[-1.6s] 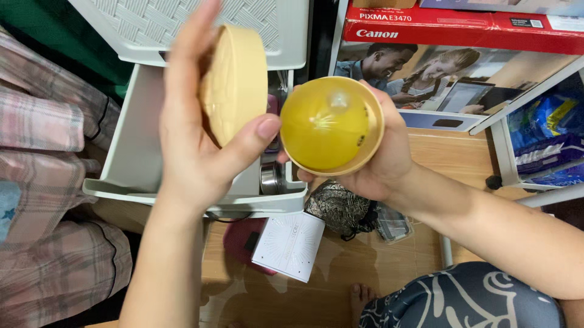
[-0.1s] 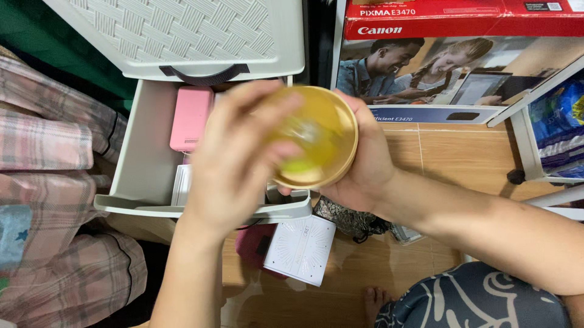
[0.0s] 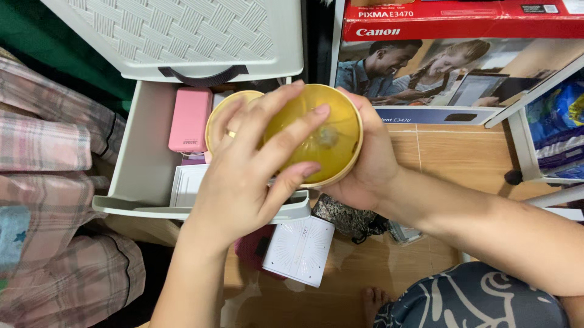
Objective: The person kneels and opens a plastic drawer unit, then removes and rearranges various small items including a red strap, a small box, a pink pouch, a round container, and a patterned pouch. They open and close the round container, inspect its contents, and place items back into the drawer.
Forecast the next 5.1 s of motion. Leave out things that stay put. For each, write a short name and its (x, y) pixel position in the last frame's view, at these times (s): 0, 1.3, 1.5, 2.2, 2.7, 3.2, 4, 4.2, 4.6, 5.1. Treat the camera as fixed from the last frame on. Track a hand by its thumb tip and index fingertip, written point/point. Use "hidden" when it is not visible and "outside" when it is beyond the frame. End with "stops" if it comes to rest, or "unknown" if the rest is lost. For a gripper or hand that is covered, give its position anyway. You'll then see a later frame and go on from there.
yellow round container base: (319, 141) (340, 156) (342, 156) (343, 162) (338, 162) (338, 166) (328, 170) (335, 168) (345, 169) (331, 164)
yellow woven-pattern round lid: (228, 117) (305, 146) (306, 149) (306, 157) (303, 159) (304, 164) (303, 158) (313, 144) (304, 147) (305, 142)
left hand: (309, 159)/(314, 106) (328, 204)/(330, 113) (331, 207)/(329, 120) (341, 212)/(324, 129) (344, 209)/(322, 131) (344, 218)/(324, 138) (330, 186)/(286, 132) (333, 180)/(286, 139) (339, 182)/(271, 148) (335, 172)/(275, 140)
right hand: (342, 89)/(287, 100) (336, 104)/(279, 114) (339, 105)/(280, 117) (339, 105)/(281, 123) (338, 107)/(284, 127) (349, 114)/(309, 130) (364, 88)/(320, 110) (379, 81)/(336, 103) (347, 100)/(288, 105) (352, 105)/(311, 110)

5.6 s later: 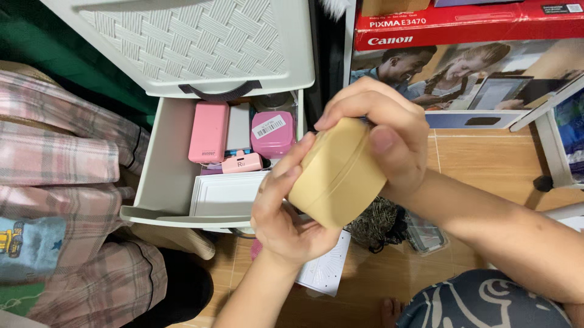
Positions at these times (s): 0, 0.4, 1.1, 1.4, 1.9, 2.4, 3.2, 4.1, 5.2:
yellow round container base: (347, 182) (335, 185) (370, 147) (350, 195) (279, 312) (243, 289) (232, 284) stops
yellow woven-pattern round lid: (324, 162) (309, 164) (339, 131) (322, 181) (269, 315) (242, 288) (234, 283) stops
large pink power bank: (209, 132) (209, 132) (209, 132) (209, 132) (209, 132) (209, 132) (213, 114) (234, 196) (234, 194)
clear false eyelash case: (239, 128) (239, 128) (239, 128) (239, 128) (239, 128) (239, 128) (239, 128) (239, 128) (214, 126)
left hand: (353, 188)/(293, 162) (337, 181)/(288, 149) (363, 201)/(303, 119) (338, 247)/(310, 133) outside/(278, 275) (236, 309)/(249, 262) (240, 145)/(202, 111) (221, 188)/(226, 179) (183, 121)/(192, 122)
right hand: (366, 131)/(334, 117) (348, 133)/(321, 133) (414, 79)/(367, 102) (401, 137)/(350, 143) (293, 284)/(276, 267) (305, 244)/(281, 234) (271, 143)/(273, 139) (269, 146)/(269, 141) (251, 140)/(247, 111)

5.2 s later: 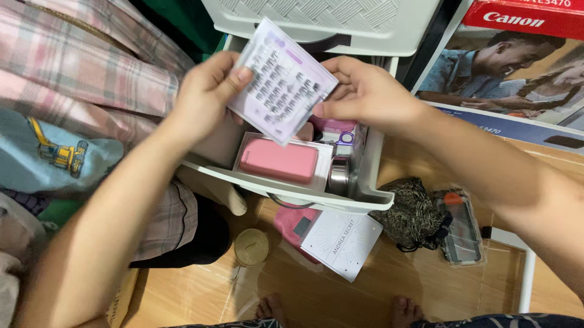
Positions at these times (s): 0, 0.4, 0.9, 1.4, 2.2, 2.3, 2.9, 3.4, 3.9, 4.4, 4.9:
clear false eyelash case: (278, 82) (325, 81) (326, 77) (324, 82) (327, 87) (327, 88) (325, 93) (285, 105) (289, 84) (289, 78) (282, 89)
flat blue box: (286, 117) (286, 117) (294, 89) (286, 74) (288, 89) (284, 118) stops
small pale pink power bank with strap: (305, 132) (305, 132) (305, 132) (305, 132) (305, 132) (305, 132) (301, 125) (241, 145) (224, 143) (229, 150) (259, 170)
left hand: (251, 69)/(256, 73) (256, 87)/(254, 88) (273, 114)/(286, 74) (273, 82)/(271, 68) (286, 126)/(282, 103) (290, 134)/(290, 107) (290, 137)/(288, 122) (246, 148)/(250, 129) (236, 141)/(230, 124) (237, 144)/(235, 128) (275, 168)/(279, 140)
right hand: (318, 105)/(317, 72) (337, 79)/(348, 63) (337, 81)/(347, 62) (336, 85)/(345, 68) (337, 89)/(346, 72) (337, 88)/(346, 71) (334, 84)/(346, 66) (291, 97)/(306, 89) (288, 112)/(296, 76) (294, 105)/(301, 91) (295, 164)/(280, 140)

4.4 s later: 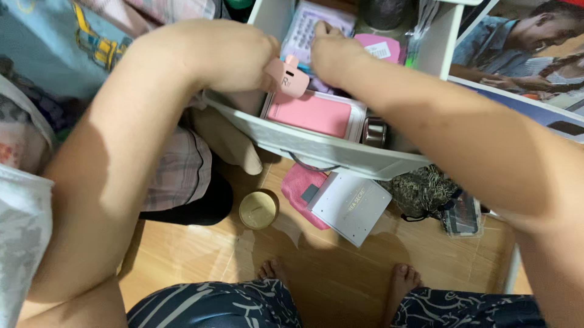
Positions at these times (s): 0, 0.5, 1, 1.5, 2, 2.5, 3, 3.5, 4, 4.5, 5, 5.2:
large pink power bank: (309, 113) (309, 113) (309, 113) (309, 113) (309, 113) (309, 113) (309, 113) (309, 113) (309, 113) (316, 123) (329, 80) (330, 67)
white box tray: (314, 115) (314, 115) (314, 115) (314, 115) (314, 115) (314, 115) (314, 115) (314, 115) (314, 115) (319, 125) (341, 70) (340, 56)
small pale pink power bank with strap: (288, 78) (332, 96) (369, 92) (364, 109) (358, 106) (354, 119) (398, 37) (376, 37) (370, 41) (369, 36) (381, 9) (387, 0)
left hand: (269, 92)/(264, 75) (314, 118)/(318, 88) (311, 54)/(318, 49) (335, 75)/(332, 64) (332, 96)/(316, 88) (325, 125)/(315, 117) (330, 43)/(332, 46) (314, 118)/(314, 99) (292, 153)/(310, 111) (297, 155)/(316, 116) (310, 111)/(317, 80) (312, 98)/(320, 59)
right hand: (316, 66)/(324, 52) (336, 115)/(316, 91) (349, 125)/(345, 103) (358, 98)/(346, 122) (341, 105)/(346, 130) (338, 141)/(339, 137) (366, 72)/(379, 42) (357, 68)/(380, 42) (359, 73)/(384, 51) (358, 68)/(380, 45) (363, 45)/(384, 18) (368, 38)/(387, 8)

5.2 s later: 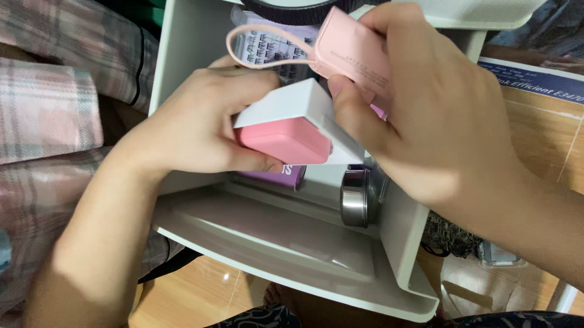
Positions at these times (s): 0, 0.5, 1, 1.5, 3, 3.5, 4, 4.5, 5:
large pink power bank: (283, 141) (285, 170) (284, 207) stops
white box tray: (297, 125) (296, 165) (288, 207) stops
small pale pink power bank with strap: (354, 56) (348, 58) (337, 75) hidden (342, 203) (296, 71) (290, 57) (283, 43) (262, 72)
purple-handled eyelash curler: (344, 155) (344, 155) (344, 155) (344, 155) (272, 203) (260, 170) (262, 173) stops
left hand: (273, 167)/(277, 111) (268, 196)/(291, 146) (268, 167)/(287, 149) (306, 139)/(304, 126) (236, 204)/(221, 196) (232, 171)/(222, 165) (235, 175)/(225, 166) (239, 173)/(225, 164) (244, 170)/(229, 160)
right hand: (342, 88)/(372, 33) (337, 97)/(368, 41) (335, 90)/(366, 40) (362, 75)/(383, 20) (355, 119)/(402, 87) (319, 35)/(376, 9) outside outside (311, 29)/(332, 4)

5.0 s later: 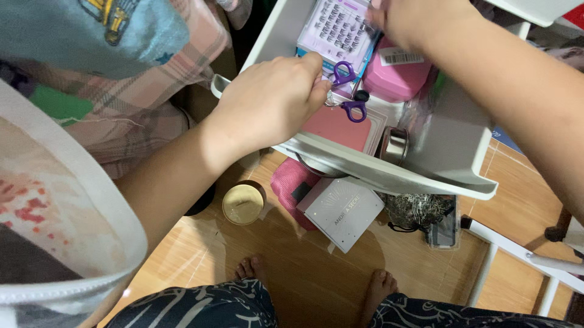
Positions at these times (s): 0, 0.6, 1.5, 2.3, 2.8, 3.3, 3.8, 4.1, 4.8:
purple-handled eyelash curler: (341, 93) (339, 92) (337, 94) (362, 113) (363, 121) (364, 131) (361, 129) (359, 129) (435, 120)
clear plastic packet with green item: (427, 98) (427, 98) (426, 90) (436, 87) (429, 122) (428, 135) (440, 123) (440, 92) hidden
left hand: (327, 85)/(307, 81) (323, 84)/(301, 86) (321, 89)/(298, 92) (349, 91)/(351, 85) (344, 104)/(352, 94) (344, 118)/(349, 109) (345, 114)/(348, 109) (339, 116)/(342, 111) (402, 85)/(393, 88)
right hand: (366, 19)/(381, 9) (469, 90)/(459, 86) (427, 63)/(415, 59) (435, 56)/(430, 47) (432, 130)/(412, 125) (419, 139)/(414, 136) (469, 112)/(473, 113) (442, 146)/(441, 144) (425, 151)/(405, 99)

